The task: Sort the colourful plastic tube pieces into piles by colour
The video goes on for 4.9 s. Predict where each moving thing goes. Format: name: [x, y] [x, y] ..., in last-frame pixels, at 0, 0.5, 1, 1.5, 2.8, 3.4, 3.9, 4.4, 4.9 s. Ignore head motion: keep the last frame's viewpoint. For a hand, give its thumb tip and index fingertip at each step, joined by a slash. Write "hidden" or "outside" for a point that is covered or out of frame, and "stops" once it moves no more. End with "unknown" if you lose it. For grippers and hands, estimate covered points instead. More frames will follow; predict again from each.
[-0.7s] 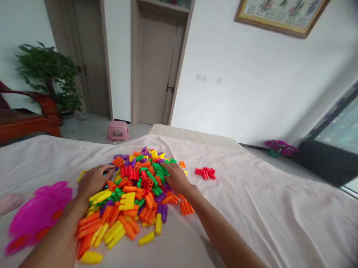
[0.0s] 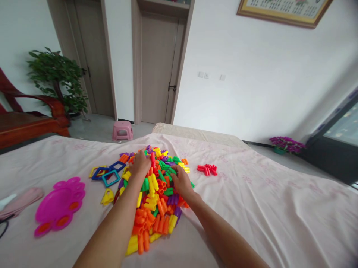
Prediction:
green tube piece: hidden [186, 170] [181, 168] [228, 171] [232, 176] stops
green tube piece: hidden hidden hidden hidden hidden hidden [178, 170] [216, 162] [231, 173]
left hand: [150, 154]/[146, 150] [153, 194]/[161, 172] [161, 176]/[166, 171] [112, 166]/[115, 164] [117, 168]/[121, 166] stops
right hand: [172, 174]/[170, 169] [185, 172]/[184, 168] [180, 169]/[182, 167] [230, 170]/[230, 170] [177, 177]/[177, 175] [175, 180]/[176, 175] [179, 173]/[178, 172] [216, 163]/[216, 160] [233, 171]/[233, 173]

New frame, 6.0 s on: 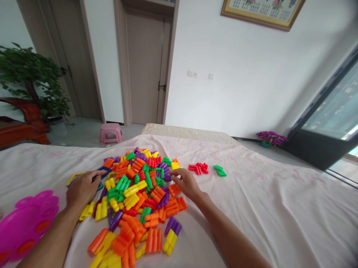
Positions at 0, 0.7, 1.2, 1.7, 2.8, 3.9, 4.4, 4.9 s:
green tube piece: [160, 182] [166, 178] [171, 177] hidden [226, 173] hidden hidden hidden
green tube piece: hidden hidden hidden hidden hidden [199, 160] [224, 173] [223, 175]

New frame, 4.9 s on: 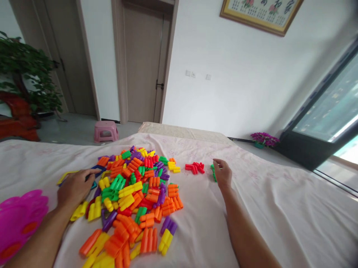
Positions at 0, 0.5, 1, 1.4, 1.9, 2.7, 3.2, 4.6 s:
green tube piece: hidden hidden hidden [167, 161] [220, 164] [216, 168] [216, 168] hidden
green tube piece: hidden hidden hidden hidden hidden hidden [132, 178] [213, 169]
right hand: [214, 162]/[212, 160] [151, 176]/[148, 176] [144, 176]/[143, 172] [170, 164]/[171, 162] [223, 165]/[223, 166] [158, 170]/[154, 171] [133, 178]/[132, 174] [214, 166]/[213, 162]

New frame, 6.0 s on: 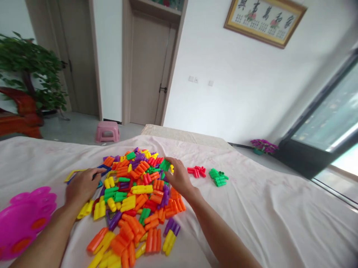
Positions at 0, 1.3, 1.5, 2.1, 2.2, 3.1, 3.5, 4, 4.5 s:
green tube piece: hidden hidden hidden [126, 179] [158, 170] hidden hidden hidden hidden
green tube piece: hidden hidden hidden hidden hidden hidden [152, 170] [152, 169] [196, 166]
left hand: [101, 173]/[105, 170] [92, 173]/[99, 174] stops
right hand: [169, 172]/[164, 160] [165, 180]/[159, 177] [123, 195]/[124, 190] [128, 182]/[130, 176] [158, 172]/[159, 169] [214, 168]/[212, 166] [158, 169]/[158, 169] [154, 170]/[155, 172] [200, 166]/[198, 165]

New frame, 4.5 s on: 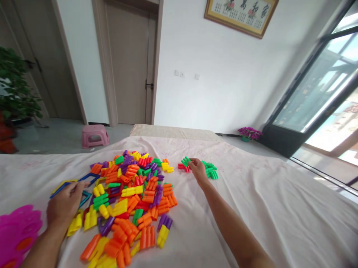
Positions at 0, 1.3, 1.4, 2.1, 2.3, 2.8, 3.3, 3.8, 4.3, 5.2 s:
green tube piece: [157, 162] [157, 162] [157, 161] [170, 156] [191, 156] [219, 168] [221, 171] [223, 174] [223, 174] hidden
green tube piece: hidden hidden hidden hidden hidden hidden hidden hidden [153, 161] [222, 173]
right hand: [189, 161]/[188, 160] [163, 163]/[163, 161] [162, 163]/[162, 163] [174, 161]/[173, 159] [194, 160]/[194, 159] [223, 170]/[223, 168] [210, 164]/[209, 164] [157, 165]/[156, 160] [154, 164]/[154, 159] [222, 175]/[222, 168]

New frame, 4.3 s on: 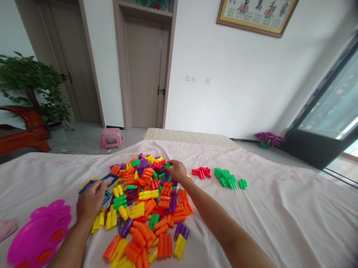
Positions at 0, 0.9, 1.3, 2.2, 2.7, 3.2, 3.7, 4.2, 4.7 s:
green tube piece: [167, 166] [240, 183] [237, 181] hidden hidden hidden hidden hidden hidden
green tube piece: hidden hidden hidden hidden [176, 169] [226, 169] hidden hidden hidden
green tube piece: hidden hidden hidden hidden hidden [155, 175] [155, 175] [156, 176] [169, 172]
right hand: [168, 169]/[168, 163] [240, 186]/[240, 178] [236, 183]/[234, 173] [167, 175]/[162, 174] [177, 170]/[176, 168] [227, 169]/[228, 167] [228, 169]/[225, 167] [160, 176]/[160, 172] [172, 171]/[168, 168]

